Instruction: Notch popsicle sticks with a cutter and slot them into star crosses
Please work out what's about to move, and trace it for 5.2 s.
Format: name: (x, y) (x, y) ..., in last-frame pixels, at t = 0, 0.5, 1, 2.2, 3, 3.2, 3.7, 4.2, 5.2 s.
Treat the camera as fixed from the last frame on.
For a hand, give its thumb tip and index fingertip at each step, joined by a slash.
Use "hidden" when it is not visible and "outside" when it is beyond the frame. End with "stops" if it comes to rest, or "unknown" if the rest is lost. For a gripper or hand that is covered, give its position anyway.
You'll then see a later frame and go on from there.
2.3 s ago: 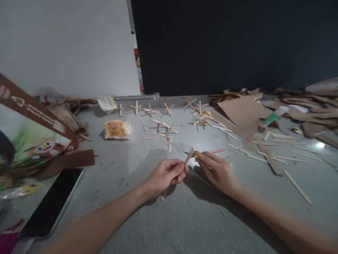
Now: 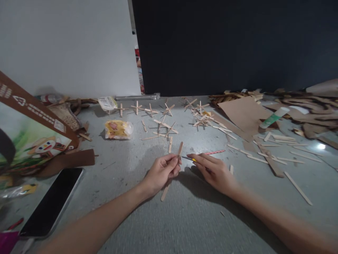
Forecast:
yellow and black utility knife: (194, 161) (200, 163) (205, 180) (200, 190) (202, 168) (204, 170) (215, 163) (204, 165) (195, 172)
wooden popsicle stick: (180, 152) (183, 156) (179, 156) (179, 157) (191, 164) (192, 165) (194, 164) (184, 165) (189, 168)
left hand: (181, 157)/(181, 166) (186, 161)/(183, 171) (183, 159)/(179, 159) (184, 161)/(180, 160) (193, 170)/(186, 174) (192, 170)/(186, 174) (190, 166)/(185, 171) (175, 167)/(179, 157) (187, 184)/(193, 173)
right hand: (197, 163)/(185, 156) (196, 165)/(191, 169) (196, 164)/(195, 171) (189, 173)/(184, 176) (184, 168)/(190, 173) (186, 166)/(193, 176) (202, 151)/(204, 160) (193, 164)/(204, 174) (210, 172)/(193, 164)

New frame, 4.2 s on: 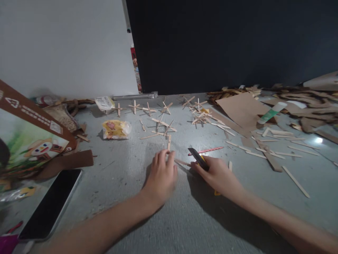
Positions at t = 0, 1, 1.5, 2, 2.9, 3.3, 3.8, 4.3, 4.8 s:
yellow and black utility knife: (202, 162) (194, 170) (193, 169) (192, 168) (191, 167) (192, 167) (216, 173) (203, 162) (199, 167)
wooden popsicle stick: (182, 163) (188, 166) (189, 167) (190, 167) (191, 169) (191, 170) (190, 168) (189, 169) (184, 171)
left hand: (174, 165)/(177, 155) (186, 183)/(192, 171) (187, 183)/(192, 171) (189, 185)/(197, 172) (187, 185)/(193, 170) (187, 182)/(193, 171) (184, 183)/(194, 171) (180, 176)/(190, 171) (180, 169)/(179, 172)
right hand: (192, 162)/(203, 172) (208, 169)/(192, 162) (209, 172)/(191, 163) unknown

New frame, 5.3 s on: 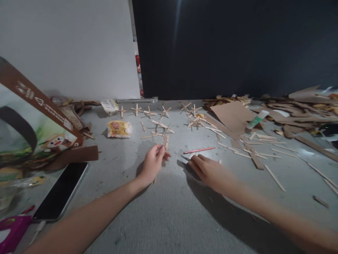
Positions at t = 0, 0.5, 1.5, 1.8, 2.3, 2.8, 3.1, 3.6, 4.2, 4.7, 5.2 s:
yellow and black utility knife: (189, 161) hidden hidden hidden (217, 169) (217, 169) (208, 169) (196, 169) (187, 162) (197, 184) (198, 187)
wooden popsicle stick: (163, 147) (150, 136) (164, 143) (167, 145) (167, 147) (167, 146) (166, 146) (166, 149) (168, 146) (176, 156) (178, 156)
wooden popsicle stick: (155, 179) (155, 173) (167, 142) (167, 146) (168, 148) (168, 147) (167, 146) (179, 149) (195, 152) stops
left hand: (165, 146)/(165, 151) (156, 138)/(155, 142) (167, 151)/(167, 145) (166, 153)/(168, 149) (167, 155)/(169, 151) (168, 155)/(170, 151) (169, 153)/(168, 149) (170, 148)/(165, 146) (174, 151)/(169, 150) (182, 162)/(176, 161) (181, 165)/(178, 163)
right hand: (192, 162)/(194, 166) (159, 177)/(156, 172) (168, 148)/(169, 155) (170, 152)/(174, 162) (172, 154)/(173, 163) (172, 155)/(173, 164) (172, 152)/(174, 161) (190, 152)/(189, 153) (190, 163)/(189, 166) (180, 161)/(186, 175) (179, 164)/(186, 177)

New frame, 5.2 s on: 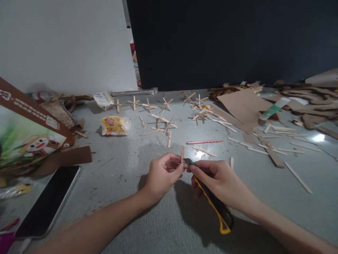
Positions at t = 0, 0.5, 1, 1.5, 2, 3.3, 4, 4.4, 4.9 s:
yellow and black utility knife: (211, 199) (213, 201) (215, 199) (226, 189) (231, 183) (209, 194) (205, 198) (206, 195) (216, 188)
left hand: (187, 166)/(183, 164) (182, 165)/(184, 164) (184, 166)/(183, 160) (191, 167)/(185, 163) (192, 168)/(184, 164) (185, 162)/(182, 161) (180, 163)/(182, 162) (181, 162)/(181, 160) (181, 157)/(179, 157)
right hand: (186, 167)/(194, 182) (184, 167)/(191, 181) (184, 168)/(190, 179) (191, 165)/(197, 177) (197, 163)/(198, 175) (187, 165)/(195, 182) (181, 167)/(195, 184) (182, 164)/(187, 182) (194, 154)/(191, 164)

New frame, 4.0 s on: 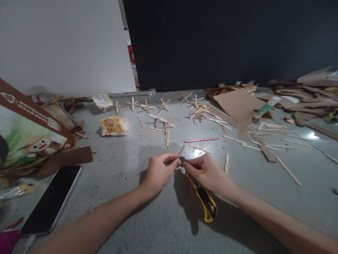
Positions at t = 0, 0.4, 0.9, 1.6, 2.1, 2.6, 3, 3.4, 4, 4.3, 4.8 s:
yellow and black utility knife: (201, 191) (201, 188) (210, 181) (194, 161) (192, 153) (188, 158) (198, 173) (201, 185) (201, 184) (201, 183) (196, 170)
wooden popsicle stick: (180, 154) (178, 153) (176, 151) (175, 152) (172, 147) (180, 152) (179, 154) (178, 154) (179, 152) stops
left hand: (177, 161)/(180, 160) (179, 159)/(178, 158) (179, 155)/(177, 155) (184, 155)/(180, 162) (178, 150)/(175, 157) (180, 155)/(181, 163) (177, 157)/(179, 165) (176, 159)/(179, 164) (177, 156)/(179, 160) (180, 155)/(180, 158) (181, 156)/(183, 164)
right hand: (178, 164)/(192, 179) (179, 161)/(185, 177) (190, 150)/(188, 161) (181, 161)/(189, 169) (189, 156)/(190, 161) (187, 160)/(186, 167) (186, 160)/(189, 172) (182, 161)/(186, 174) (180, 158)/(182, 171) (181, 158)/(181, 170) (183, 162)/(182, 171)

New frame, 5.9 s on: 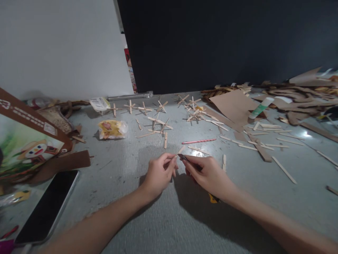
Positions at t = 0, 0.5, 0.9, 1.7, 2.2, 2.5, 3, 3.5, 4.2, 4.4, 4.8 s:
yellow and black utility knife: (196, 171) (201, 191) (201, 191) (202, 191) (201, 191) (201, 192) (202, 192) (202, 189) (199, 187) (199, 187) (197, 176)
right hand: (183, 161)/(188, 175) (181, 163)/(188, 177) (178, 163)/(184, 177) (179, 161)/(187, 177) (180, 162)/(187, 177) (179, 164)/(186, 178) (177, 164)/(185, 178) (177, 164)/(184, 177) (179, 160)/(181, 173) (180, 161)/(182, 173) (182, 164)/(179, 171)

